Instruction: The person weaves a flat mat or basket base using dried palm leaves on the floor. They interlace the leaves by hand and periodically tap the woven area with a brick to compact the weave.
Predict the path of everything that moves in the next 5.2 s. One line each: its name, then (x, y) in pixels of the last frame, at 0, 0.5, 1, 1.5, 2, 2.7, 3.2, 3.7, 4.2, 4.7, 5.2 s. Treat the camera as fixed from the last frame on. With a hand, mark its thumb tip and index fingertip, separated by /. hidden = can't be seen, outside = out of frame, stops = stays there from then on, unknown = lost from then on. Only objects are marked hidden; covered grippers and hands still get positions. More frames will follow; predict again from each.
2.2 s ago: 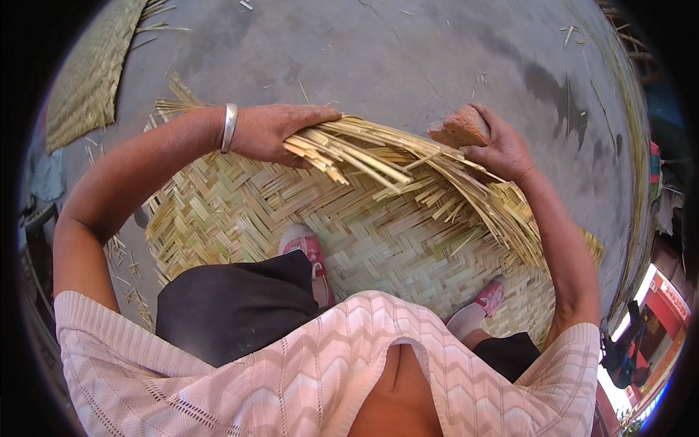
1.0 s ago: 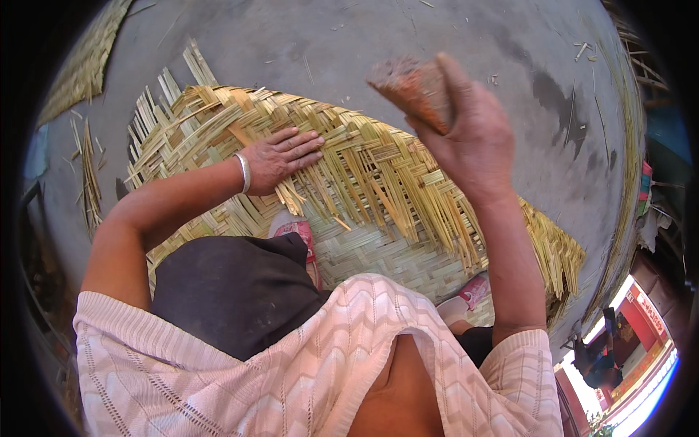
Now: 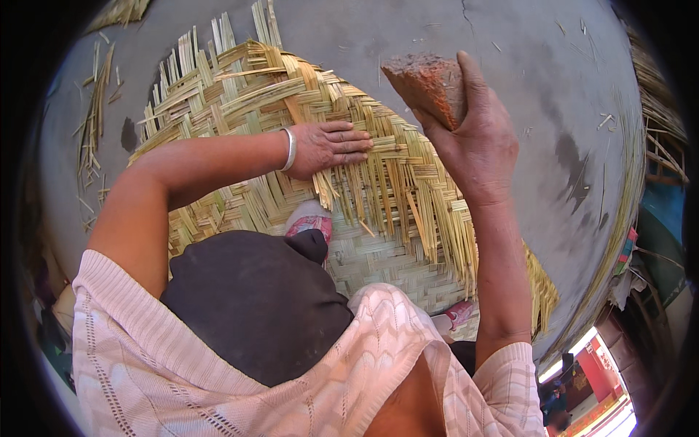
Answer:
red brick: (428, 87) (377, 75) (325, 65) (360, 31) (288, 11) stops
woven palm leaf mat: (333, 197) (315, 186) (307, 183) (283, 192) (241, 169) (269, 174) (268, 172) (267, 170) (265, 180) (241, 185) (253, 190)
left hand: (321, 168)/(366, 154) (324, 170)/(371, 156) (326, 173)/(370, 159) (354, 172)/(378, 159) (381, 171)/(379, 162) (291, 68)/(273, 39) (288, 77)/(275, 48) (290, 76)/(280, 51) (288, 87)/(279, 57) (224, 98)/(209, 78) (259, 74)/(245, 56)
right hand: (426, 114)/(460, 60) (405, 108)/(435, 57) (366, 102)/(382, 50) (408, 62)/(427, 20) (287, 5)/(279, 30) (289, 7)/(272, 26) outside/(266, 21) (286, 4)/(267, 28) (241, 67)/(249, 45) (246, 92)/(249, 60) (257, 74)/(247, 56)

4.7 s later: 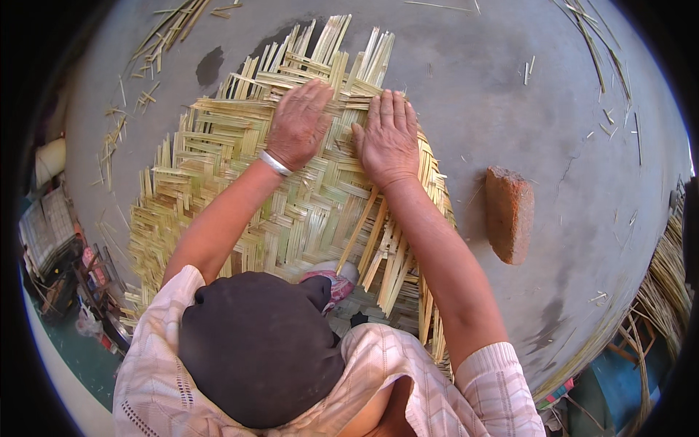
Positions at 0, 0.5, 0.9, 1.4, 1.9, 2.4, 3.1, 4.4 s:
red brick: (509, 213) (509, 213) (509, 213) (509, 213) (509, 213) (524, 224) (518, 158) (497, 172)
woven palm leaf mat: (300, 213) (307, 223) (315, 221) (315, 219) (315, 219) (316, 219) hidden (319, 224)
left hand: (337, 120)/(336, 87) (382, 122)/(378, 88) stops
right hand: (357, 124)/(378, 95) (380, 120)/(383, 95) (407, 172)/(422, 139) (371, 217)/(394, 180) (421, 215)/(447, 178) (511, 205)/(564, 170) (493, 144)/(581, 108) (490, 169)/(534, 138)

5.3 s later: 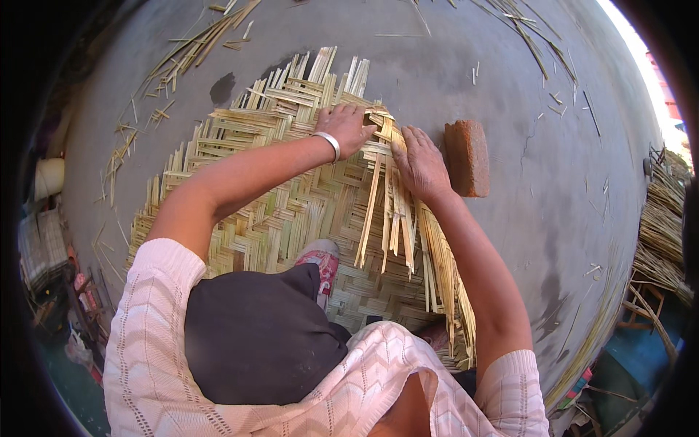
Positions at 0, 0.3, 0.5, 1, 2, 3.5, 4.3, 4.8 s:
red brick: (467, 158) (467, 158) (467, 158) (467, 158) (467, 158) (467, 158) (467, 148) (382, 17)
woven palm leaf mat: (306, 208) (301, 212) (289, 208) (277, 192) (286, 178) (302, 213) (312, 233) (315, 243)
left hand: (372, 129)/(360, 110) (366, 138)/(362, 115) (338, 122)/(337, 99) (266, 84)/(268, 62) (310, 80)/(312, 96) (408, 141)/(383, 112) (401, 166)/(393, 130) (402, 168)/(402, 140)
right hand: (392, 147)/(405, 128) (351, 124)/(365, 106) (349, 134)/(365, 114) (353, 140)/(365, 114) (373, 137)/(367, 113) (331, 181)/(333, 159) (459, 160)/(493, 136) (404, 53)/outside

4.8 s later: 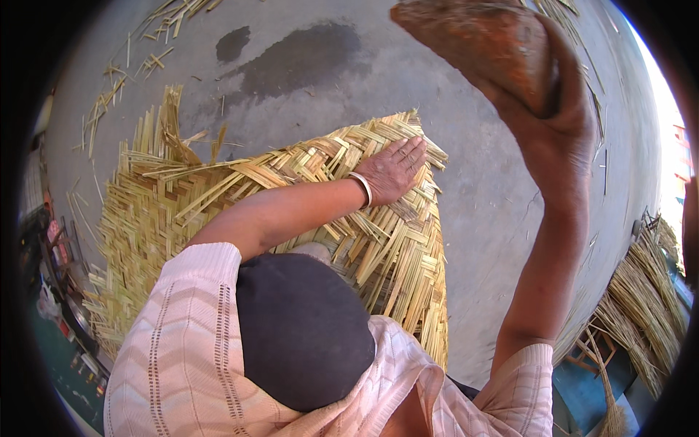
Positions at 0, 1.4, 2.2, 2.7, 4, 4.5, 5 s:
red brick: (486, 49) (383, 98) (491, 181) (501, 202) stops
woven palm leaf mat: (306, 240) (309, 239) (320, 223) (317, 214) (318, 208) (311, 211) (308, 215)
left hand: (414, 182)/(422, 152) (413, 181)/(424, 160) (410, 194)/(420, 115) (401, 164)/(428, 115) (404, 130)/(419, 124) (401, 124)/(419, 121) (403, 122)/(416, 120)
right hand: (483, 94)/(515, 35) (407, 117)/(396, 73) (481, 183)/(507, 161) (398, 169)/(420, 148) (406, 151)/(411, 140) (410, 150)/(422, 134) (416, 151)/(422, 138)

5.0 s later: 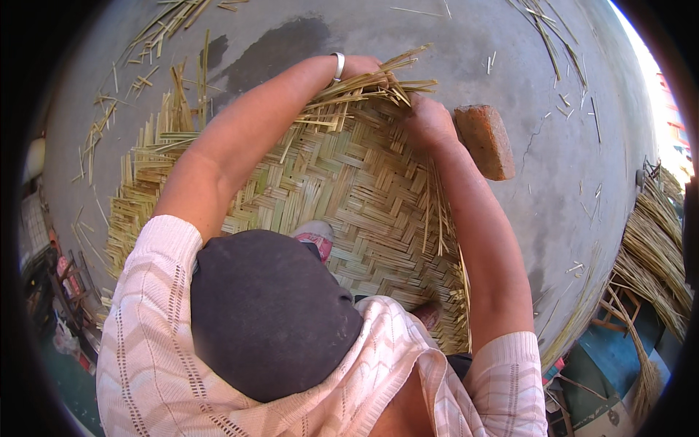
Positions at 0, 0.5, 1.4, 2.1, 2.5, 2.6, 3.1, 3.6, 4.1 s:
woven palm leaf mat: (306, 197) (312, 193) (330, 191) (331, 205) (332, 208) (333, 207) (324, 206) (322, 204) (313, 209)
left hand: (382, 93)/(395, 91) (387, 96)/(395, 94) (381, 99)/(393, 100) (386, 129)/(396, 110) (382, 137)/(390, 119) (382, 139)/(390, 122) (382, 153)/(394, 129) (381, 112)/(383, 104) (357, 193)/(372, 113)
right hand: (400, 117)/(404, 105) (414, 99)/(407, 98) (426, 96)/(417, 99) (404, 103)/(408, 105) (391, 133)/(396, 111) (392, 136)/(396, 108) (391, 130)/(393, 99) (396, 123)/(392, 99) (398, 128)/(391, 98)

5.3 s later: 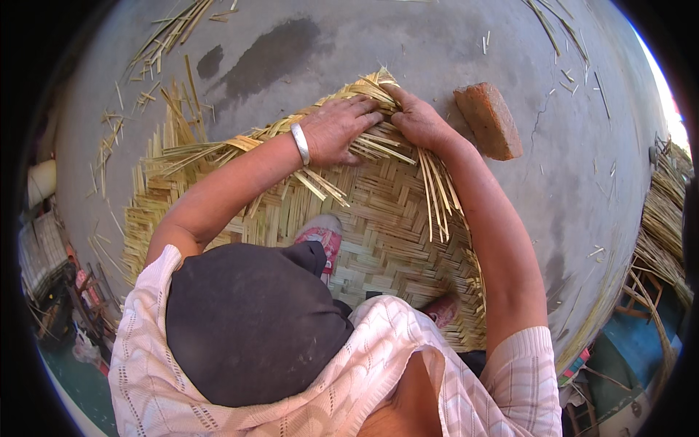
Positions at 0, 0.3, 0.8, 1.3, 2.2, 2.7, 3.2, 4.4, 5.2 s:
left hand: (360, 159)/(381, 114) (350, 170)/(385, 118) (346, 160)/(363, 104) (334, 136)/(369, 105) (365, 125)/(377, 109) (362, 123)/(376, 105) (365, 91)/(364, 80) (365, 112)/(372, 99) (363, 122)/(374, 109)
right hand: (395, 115)/(383, 86) (396, 116)/(381, 85) (397, 119)/(382, 87) (388, 118)/(383, 85) (393, 112)/(380, 89) (396, 111)/(380, 94) (396, 110)/(382, 89) (378, 133)/(376, 113) (359, 143)/(364, 118)

